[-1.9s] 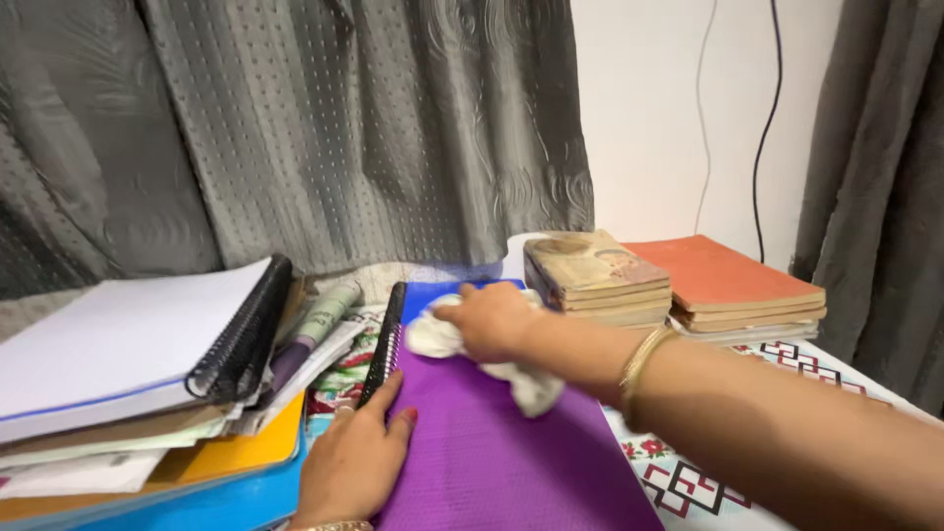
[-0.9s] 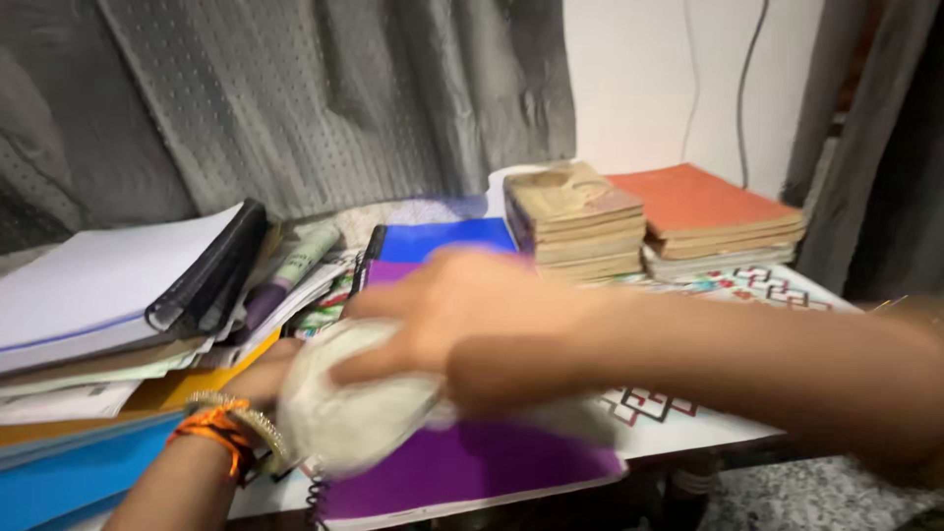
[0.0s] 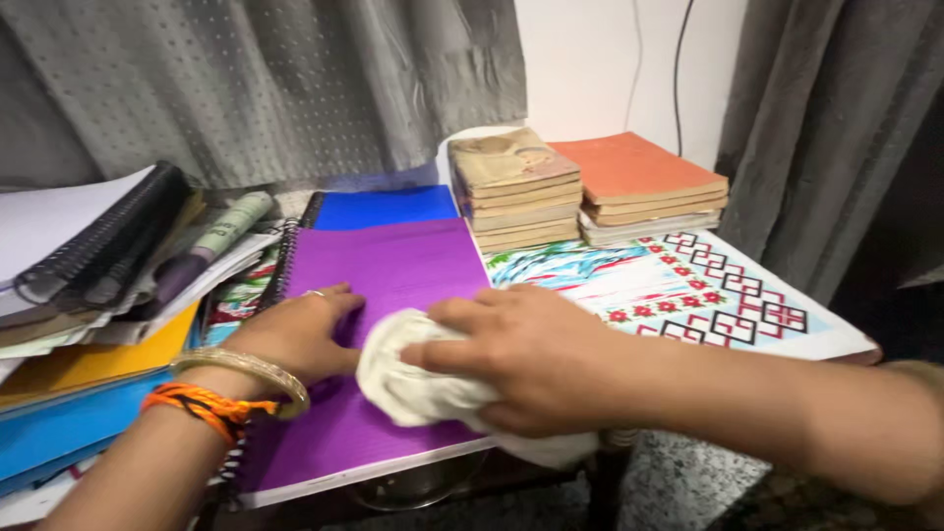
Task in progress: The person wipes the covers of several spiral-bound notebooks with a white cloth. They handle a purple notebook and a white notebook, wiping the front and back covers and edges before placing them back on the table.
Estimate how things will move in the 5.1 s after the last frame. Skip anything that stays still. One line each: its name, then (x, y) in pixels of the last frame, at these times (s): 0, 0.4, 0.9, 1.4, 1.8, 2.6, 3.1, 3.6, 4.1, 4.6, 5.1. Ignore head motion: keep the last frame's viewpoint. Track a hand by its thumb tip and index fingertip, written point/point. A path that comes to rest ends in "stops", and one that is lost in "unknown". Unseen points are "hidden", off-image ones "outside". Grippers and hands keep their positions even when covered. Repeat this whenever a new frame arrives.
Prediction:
white cloth: (435, 386) (400, 253) (598, 356) (563, 396) (545, 274) (362, 251) (487, 316) (614, 298) (597, 265) stops
purple spiral notebook: (376, 332) (396, 364) (405, 325) (415, 338) (407, 338) (410, 294) (397, 316) (394, 337) (356, 328) (338, 273) (349, 233)
left hand: (379, 361)/(364, 297) (429, 376)/(390, 277) (436, 379)/(389, 273) (437, 385)/(421, 287) (436, 388)/(425, 294) (397, 362)/(343, 281) (395, 361)/(339, 283) (373, 359)/(315, 303) (310, 340)/(281, 356) (287, 280)/(286, 289) (283, 279)/(266, 276)
right hand: (468, 414)/(397, 356) (402, 256)/(365, 185) (550, 313)/(519, 287) (545, 353)/(515, 293) (531, 236)/(479, 165) (333, 264)/(304, 229) (458, 311)/(437, 256) (499, 323)/(488, 250) (433, 472)/(402, 379) (423, 390)/(373, 332) (424, 295)/(386, 265)

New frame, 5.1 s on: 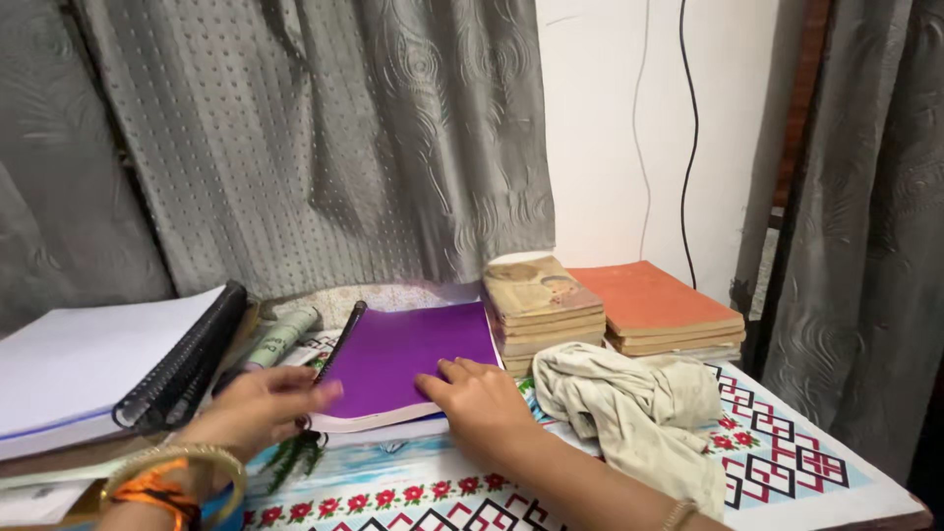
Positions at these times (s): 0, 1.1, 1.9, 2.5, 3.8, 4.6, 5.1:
purple spiral notebook: (406, 361) (423, 361) (424, 363) (285, 320) stops
white spiral notebook: (103, 361) (103, 361) (103, 361) (103, 361) (73, 361) stops
left hand: (329, 386)/(310, 379) (329, 425)/(336, 400) (346, 430)/(343, 400) (11, 452)/(8, 369) (53, 410)/outside (98, 430)/(79, 380) (90, 405)/(46, 424)
right hand: (459, 406)/(424, 375) (464, 421)/(441, 390) (459, 413)/(444, 384) (203, 418)/(115, 367) (96, 406)/(111, 385) (195, 387)/(127, 365) (141, 354)/(133, 321)

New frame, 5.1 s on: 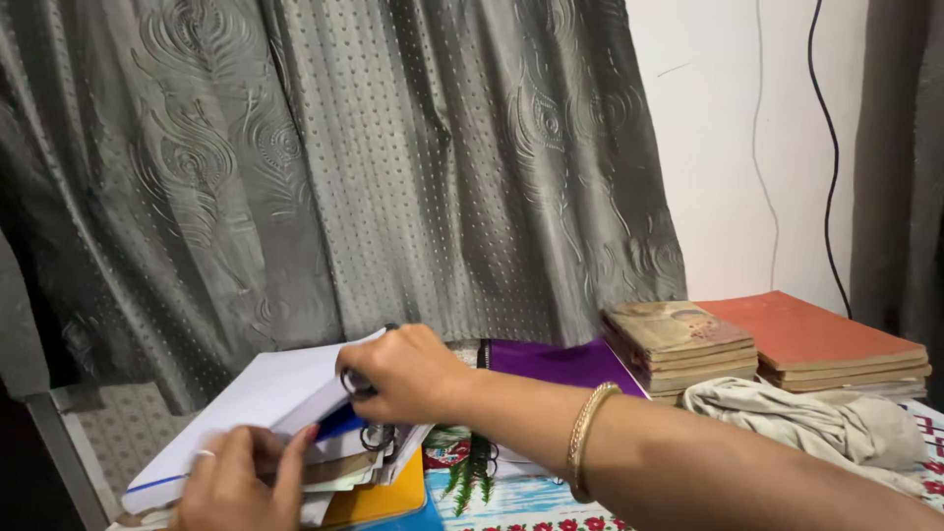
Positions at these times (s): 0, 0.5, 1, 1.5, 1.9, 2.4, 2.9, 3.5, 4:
white cloth: (808, 422) (808, 422) (808, 422) (808, 422) (808, 422) (808, 422) (808, 422) (808, 422) (879, 452)
white spiral notebook: (265, 406) (254, 419) (308, 389) (504, 322) (586, 342) (543, 453) (532, 417) (582, 453) (576, 462)
left hand: (303, 442)/(269, 458) (281, 432)/(277, 414) (298, 404)/(305, 373) (324, 363)/(401, 341) (537, 357)/(528, 346) (478, 417)/(483, 417) (508, 385)/(505, 366) (510, 413)/(509, 413) (522, 422)/(466, 431)
right hand: (356, 399)/(348, 371) (374, 495)/(343, 411) (492, 291)/(454, 361) (597, 267)/(580, 264) (603, 263)/(599, 266) (482, 372)/(496, 383) (647, 372)/(636, 396) (661, 408)/(657, 397) (697, 430)/(716, 390)

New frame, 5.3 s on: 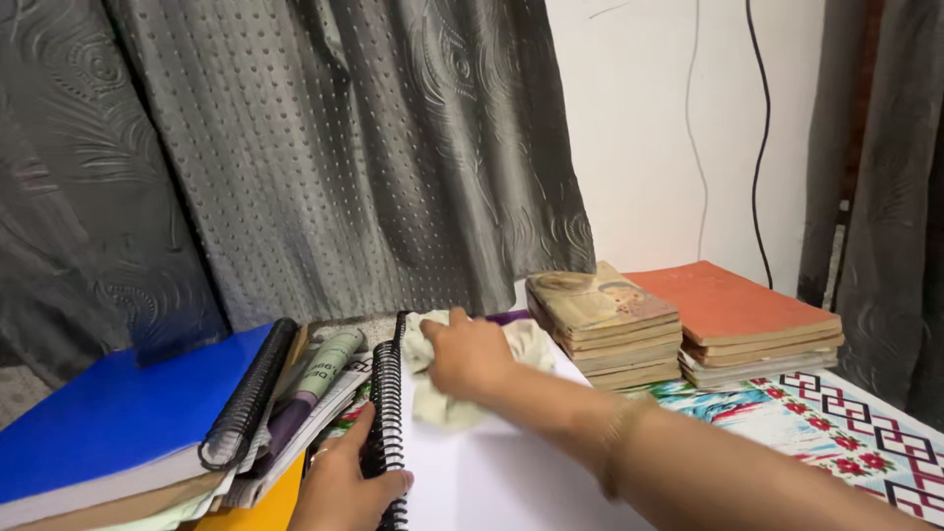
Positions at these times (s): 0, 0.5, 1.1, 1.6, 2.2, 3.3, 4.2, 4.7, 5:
white cloth: (469, 372) (490, 425) (350, 360) (348, 405) outside hidden outside (453, 508) (468, 385)
white spiral notebook: (487, 457) (509, 476) (517, 468) (516, 484) (545, 509) (537, 466) (497, 414) (503, 409) (515, 473)
left hand: (407, 475)/(367, 401) (424, 463)/(375, 390) (442, 457)/(404, 410) (440, 454)/(404, 420) (359, 394)/(380, 426) (331, 378)/(410, 412) (341, 393)/(401, 420) (425, 483)/(414, 402) (439, 477)/(405, 408)
right hand: (443, 372)/(430, 324) (540, 379)/(528, 354) (411, 308)/(370, 287) (416, 330)/(392, 299) (448, 413)/(406, 357) (467, 521)/(351, 501) outside (462, 526)/(417, 441) (438, 381)/(429, 350)

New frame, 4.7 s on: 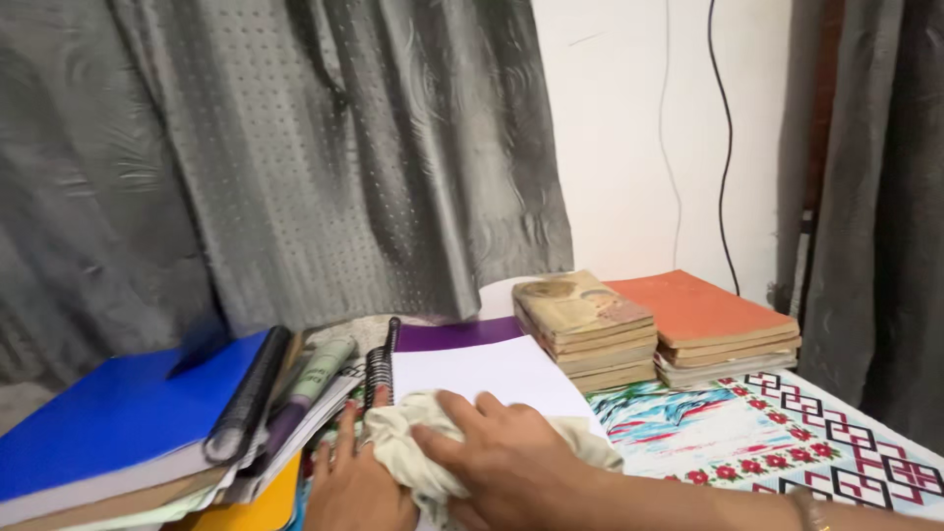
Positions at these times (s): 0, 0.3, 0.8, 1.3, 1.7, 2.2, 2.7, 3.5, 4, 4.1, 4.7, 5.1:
white cloth: (457, 450) (450, 390) (517, 381) (629, 524) (509, 431) outside (527, 486) (520, 398) (470, 361) (486, 359) (613, 468) (600, 468)
white spiral notebook: (494, 406) (505, 465) (508, 465) (488, 462) (502, 480) (492, 432) (475, 435) (491, 470) (485, 452) (490, 453) (488, 451) (481, 477)
left hand: (422, 474)/(411, 399) (435, 468)/(402, 405) (468, 468)/(398, 405) (468, 466)/(400, 407) (408, 429)/(386, 387) (388, 429)/(378, 391) (387, 417)/(374, 396) (400, 422)/(381, 387) (428, 442)/(404, 404) (430, 440)/(402, 403) (435, 434)/(410, 415) (406, 406)/(388, 395)
right hand: (457, 508)/(416, 432) (434, 380)/(425, 351) (512, 357)/(516, 346) (624, 510)/(571, 440) (520, 428)/(447, 387) outside outside/(429, 426) (503, 424)/(498, 341) (448, 355)/(434, 323) (468, 346)/(450, 325) (571, 439)/(536, 388) (556, 439)/(482, 415)

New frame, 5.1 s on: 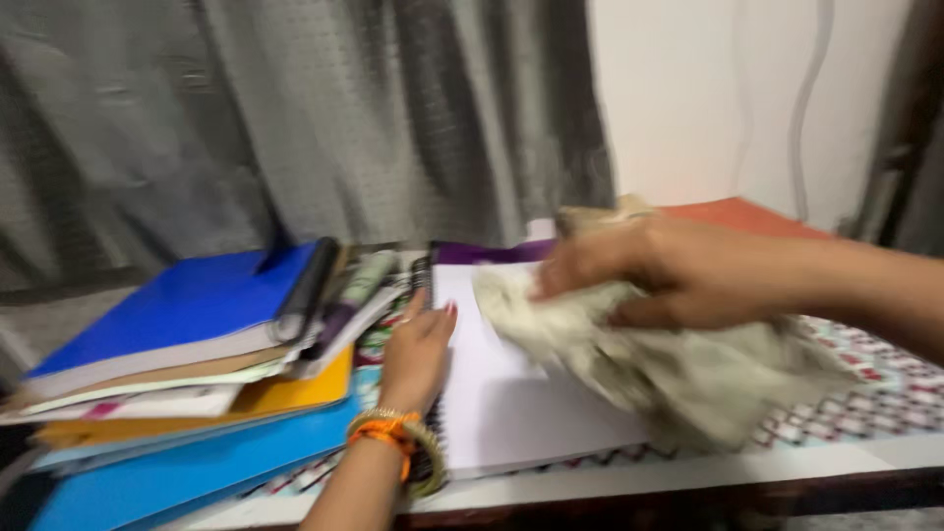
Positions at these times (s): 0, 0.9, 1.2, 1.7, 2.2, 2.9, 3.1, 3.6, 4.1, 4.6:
white cloth: (649, 354) (652, 314) (543, 333) (541, 271) (617, 322) (568, 308) (552, 332) (668, 427) (578, 328) (672, 372)
white spiral notebook: (524, 376) (543, 372) (535, 378) (540, 368) (533, 359) (528, 366) (523, 363) (521, 350) (536, 363) (530, 355)
left hand: (453, 306)/(436, 298) (461, 322)/(451, 302) (431, 297)/(419, 291) (490, 329)/(450, 290) (488, 327)/(449, 303) (453, 311)/(449, 293) (430, 297)/(429, 287) (458, 328)/(437, 299) stops
right hand: (605, 327)/(532, 301) (637, 324)/(583, 280) (538, 351)/(481, 312) (511, 268)/(486, 251) (587, 318)/(557, 272) (551, 300)/(495, 250) (508, 374)/(456, 327) (684, 447)/(622, 452) (541, 337)/(489, 286) (645, 398)/(592, 339)

